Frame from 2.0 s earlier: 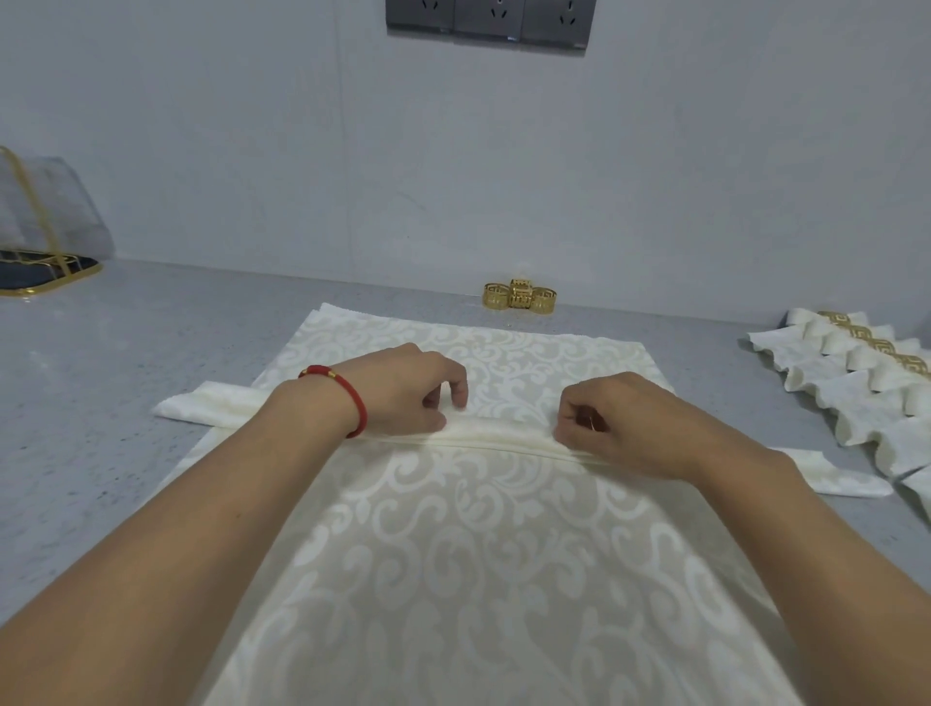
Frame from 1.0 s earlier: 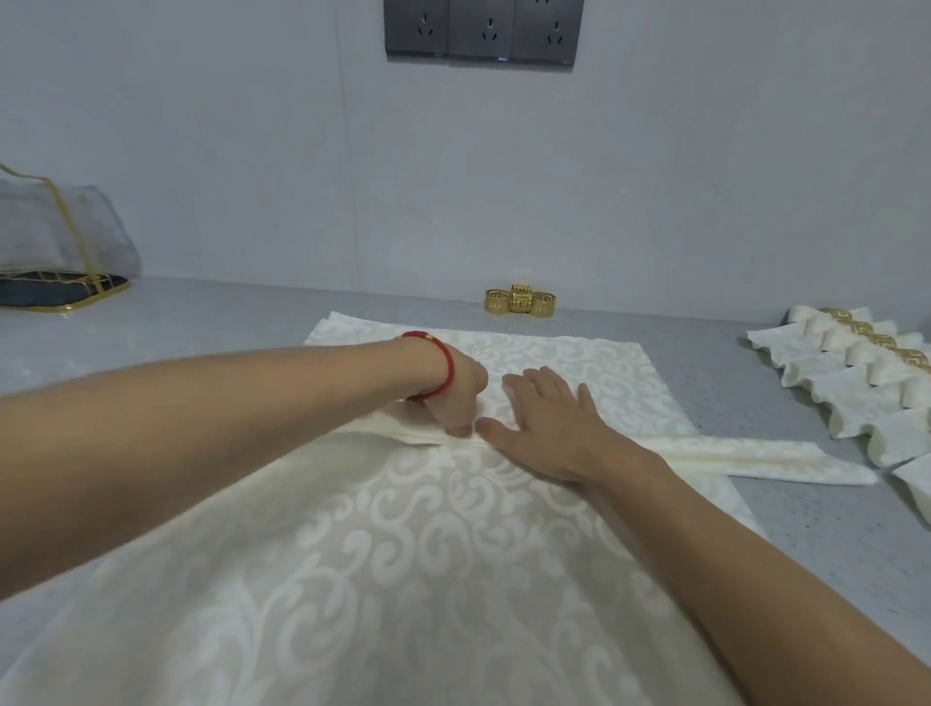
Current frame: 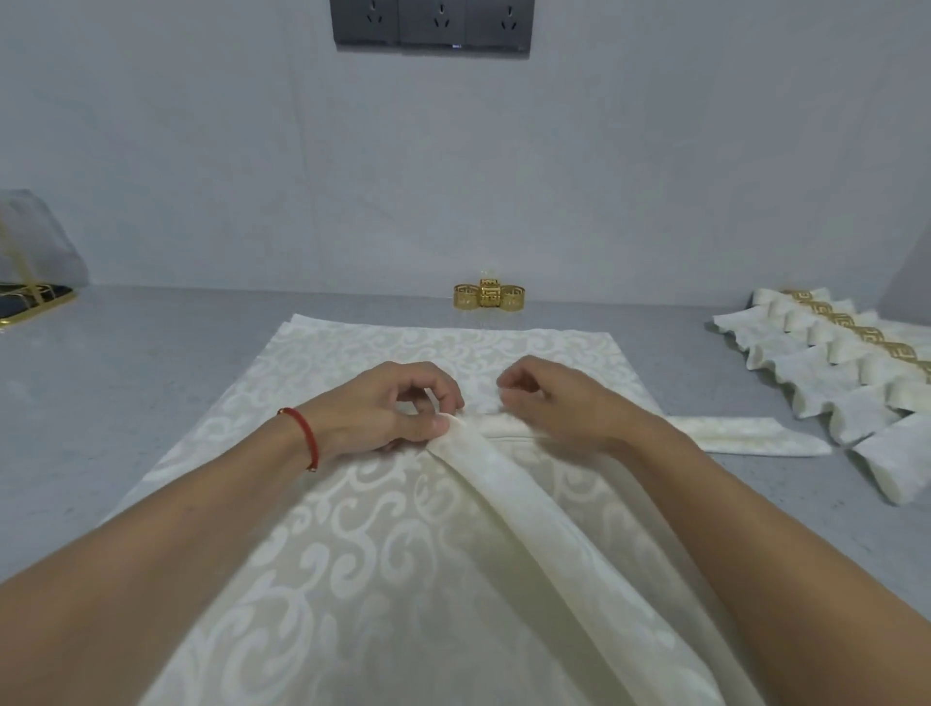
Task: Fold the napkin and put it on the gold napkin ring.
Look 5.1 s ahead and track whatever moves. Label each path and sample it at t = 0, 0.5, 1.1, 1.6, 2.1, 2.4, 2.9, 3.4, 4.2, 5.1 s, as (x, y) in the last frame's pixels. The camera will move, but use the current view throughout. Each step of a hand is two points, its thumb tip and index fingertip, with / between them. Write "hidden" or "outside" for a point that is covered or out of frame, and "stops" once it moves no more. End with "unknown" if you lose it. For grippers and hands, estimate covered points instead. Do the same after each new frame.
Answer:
cream patterned napkin: (487, 440) (487, 429) (491, 420) (476, 432) (465, 415) (474, 417) (472, 414) (475, 417) (480, 417) (483, 403)
left hand: (451, 422)/(446, 419) (439, 405)/(459, 408) (443, 397)/(447, 411) (449, 401)/(449, 411) (437, 396)/(435, 407) (460, 409)/(447, 415) (465, 400)/(444, 406) (469, 414)/(445, 394) (472, 417)/(462, 403) (467, 406)/(462, 389)
right hand: (500, 393)/(499, 402) (526, 423)/(570, 426) (545, 397)/(521, 413) (491, 413)/(514, 411) (483, 401)/(509, 399) (485, 377)/(492, 382) (485, 410)/(472, 406) (487, 416)/(474, 405) (484, 407)/(475, 405) (523, 331)/(517, 340)

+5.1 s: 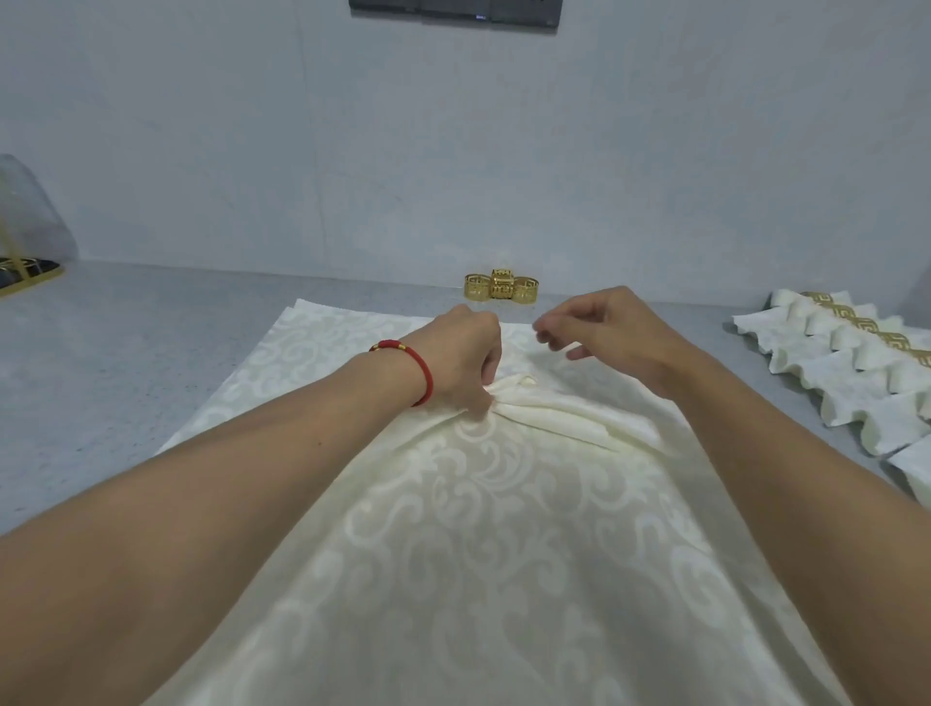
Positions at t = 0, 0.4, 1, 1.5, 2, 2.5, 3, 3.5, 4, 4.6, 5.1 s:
cream patterned napkin: (502, 399) (466, 353) (480, 345) (485, 342) (495, 357) (514, 384) (530, 390) (535, 375) (551, 378) (561, 401) (549, 412)
gold napkin ring: (525, 290) (521, 287) (590, 273) (660, 351) (618, 358) (570, 394) (564, 399) (571, 371) (586, 384) (595, 404) (568, 399)
left hand: (484, 401)/(481, 383) (447, 349)/(446, 327) (442, 332)/(453, 314) (436, 364)/(433, 354) (447, 380)/(439, 373) (471, 397)/(462, 392) (481, 404)/(492, 397) (492, 390)/(493, 385) (494, 392)/(500, 392) (511, 413)/(520, 411) (574, 401)/(575, 379)
right hand: (545, 323)/(538, 333) (539, 292)/(531, 283) (598, 276)/(596, 289) (665, 348)/(669, 357) (627, 360)/(645, 333) (579, 429)/(586, 374) (560, 426)/(584, 390) (581, 374)/(597, 383) (593, 381)/(580, 391) (579, 404)/(580, 411) (577, 403)/(571, 400)

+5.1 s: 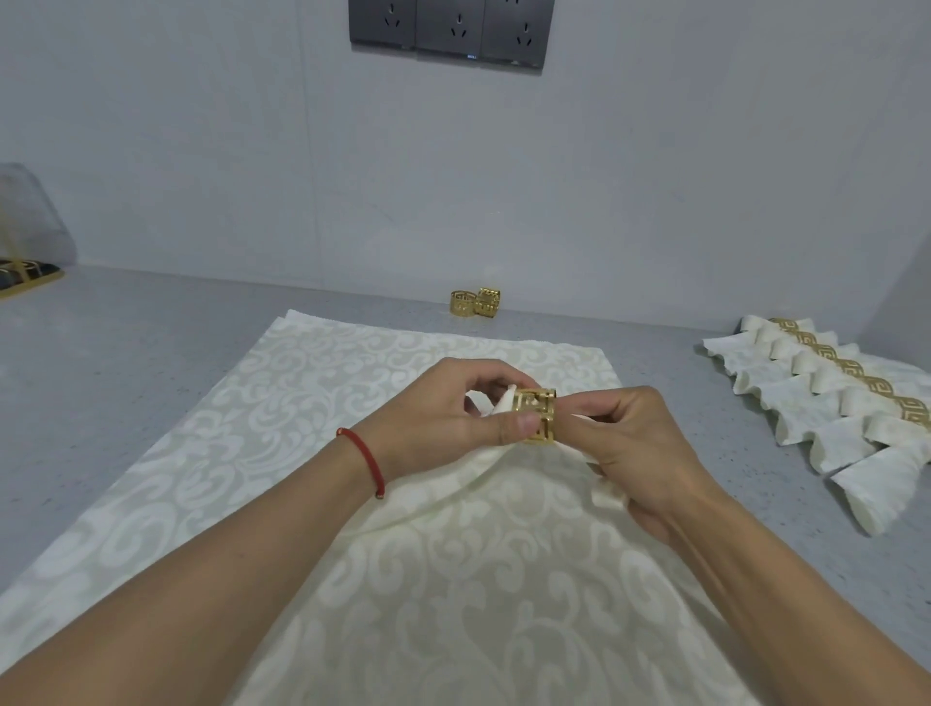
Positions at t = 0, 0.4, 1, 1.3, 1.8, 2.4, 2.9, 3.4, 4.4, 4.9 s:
cream patterned napkin: (516, 426) (502, 408) (526, 415) (533, 421) (530, 396) (791, 433) outside outside outside outside
gold napkin ring: (534, 415) (495, 401) (540, 409) (541, 419) (538, 396) (873, 450) outside outside outside outside
cream patterned napkin: (444, 509) (444, 509) (444, 509) (444, 509) (444, 509) (444, 509) (444, 509) (444, 509) (412, 523) (393, 508)
left hand: (538, 416)/(541, 397) (502, 421)/(504, 380) (507, 430)/(513, 363) (530, 418)/(521, 393) (519, 391)/(512, 372) (722, 408)/(686, 404) outside outside/(898, 420) (533, 632)/(548, 645) (464, 599)/(511, 606)
right hand: (543, 418)/(537, 415) (568, 400)/(561, 400) (566, 382)/(562, 389) (567, 378)/(557, 384) (631, 383)/(620, 382) (808, 398)/(815, 433) outside outside outside/(605, 669) (601, 617)/(583, 545)

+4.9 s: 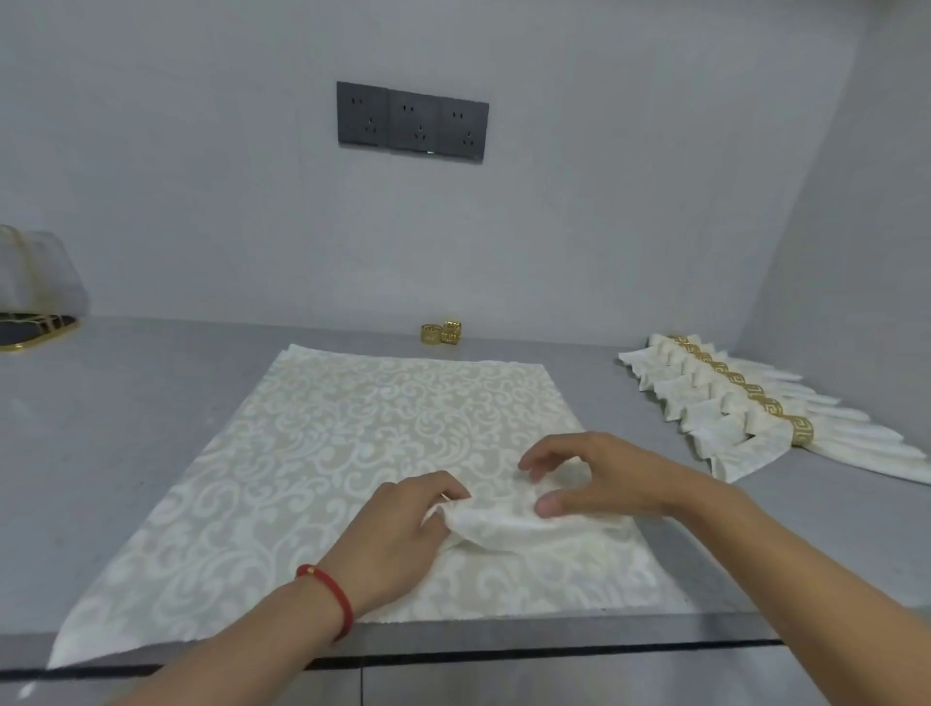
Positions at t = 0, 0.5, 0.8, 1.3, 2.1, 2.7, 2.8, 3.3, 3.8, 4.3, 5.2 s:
cream patterned napkin: (400, 459) (420, 456) (440, 491) (400, 518) (409, 470) (409, 478) (409, 478) (410, 481) (409, 493) (398, 490) (400, 492)
left hand: (450, 503)/(479, 503) (433, 506)/(476, 500) (400, 505)/(393, 525) (322, 466)/(305, 472) (392, 409)/(401, 389) (389, 401)/(398, 389) (390, 401)/(398, 389) (395, 386)/(394, 391) (401, 393)/(400, 384) (384, 368)/(401, 364) (380, 371)/(398, 376)
right hand: (533, 508)/(523, 474) (595, 470)/(598, 492) (574, 532)/(605, 567) (460, 449)/(503, 478) (412, 418)/(410, 397) (409, 407)/(412, 388) (410, 408)/(413, 391) (413, 389)/(421, 396) (422, 367)/(412, 367) (428, 377)/(412, 379) (428, 376)/(411, 379)

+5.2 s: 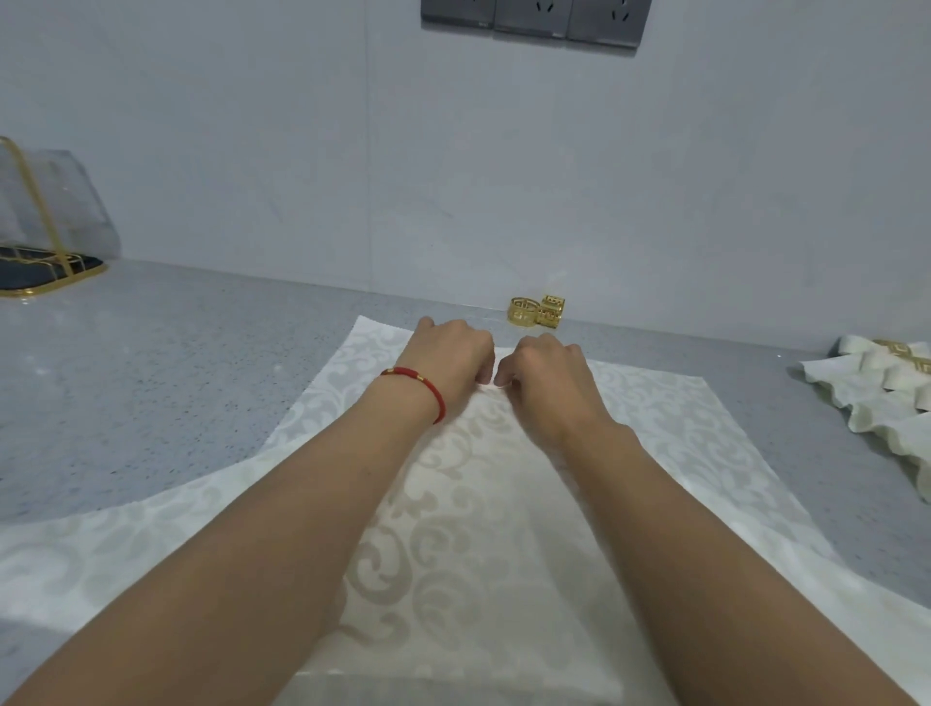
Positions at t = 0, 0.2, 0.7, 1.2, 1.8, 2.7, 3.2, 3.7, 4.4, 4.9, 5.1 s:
cream patterned napkin: (473, 546) (475, 547) (478, 548) (482, 552) (487, 551) (493, 528) (494, 531) (497, 524) (502, 496) (501, 510) (504, 506)
left hand: (457, 367)/(482, 378) (471, 365)/(488, 363) (462, 369)/(481, 376) (466, 385)/(476, 376) (456, 387)/(471, 393) (460, 383)/(474, 395) (444, 409)/(463, 407) (449, 405)/(460, 402) (446, 401)/(461, 401) (432, 428)/(456, 429) (436, 409)/(458, 402)
right hand: (524, 380)/(499, 382) (519, 378)/(505, 390) (525, 385)/(514, 385) (514, 394)/(508, 392) (520, 403)/(512, 398) (530, 409)/(521, 400) (544, 425)/(532, 415) (545, 425)/(544, 413) (553, 419)/(543, 413) (575, 439)/(549, 436) (573, 430)/(555, 424)

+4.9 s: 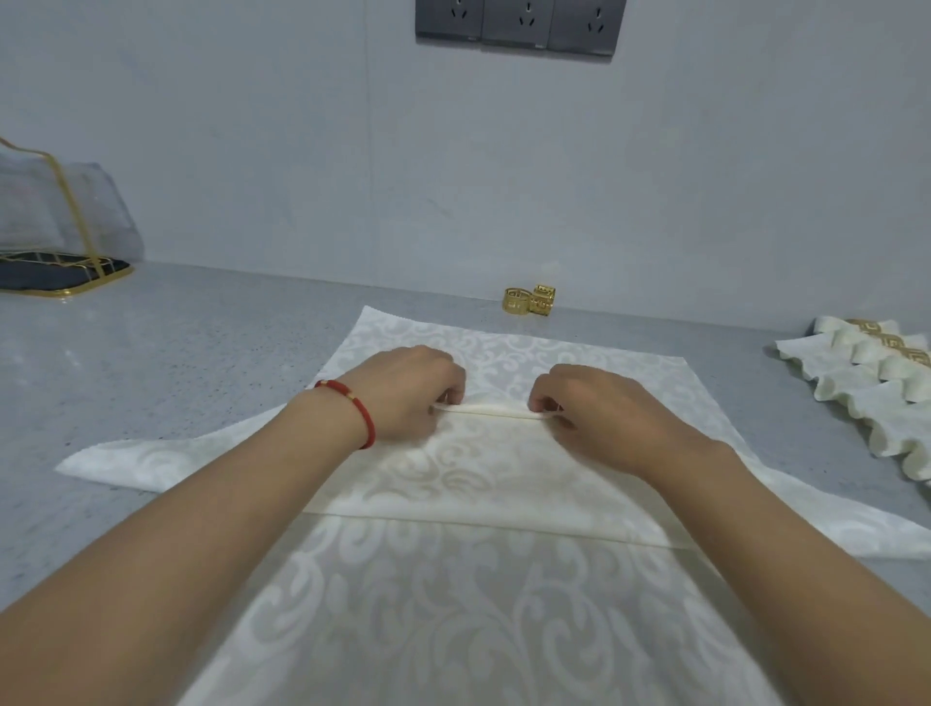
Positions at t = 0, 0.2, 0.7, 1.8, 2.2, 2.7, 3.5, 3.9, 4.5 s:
cream patterned napkin: (495, 469) (497, 466) (499, 472) (498, 454) (496, 447) (497, 431) (493, 443) (489, 445) (480, 446)
left hand: (433, 399)/(454, 400) (435, 382)/(455, 376) (431, 403)/(448, 402) (425, 414)/(434, 407) (405, 422)/(433, 425) (417, 403)/(429, 403) (421, 429)/(440, 430) (444, 434)/(454, 424) (466, 432)/(437, 428)
right hand: (559, 406)/(536, 405) (557, 399)/(542, 394) (580, 420)/(554, 418) (580, 426)/(568, 424) (593, 436)/(577, 437) (584, 421)/(574, 419) (575, 442)/(560, 440) (506, 393)/(511, 375) (489, 421)/(505, 380)

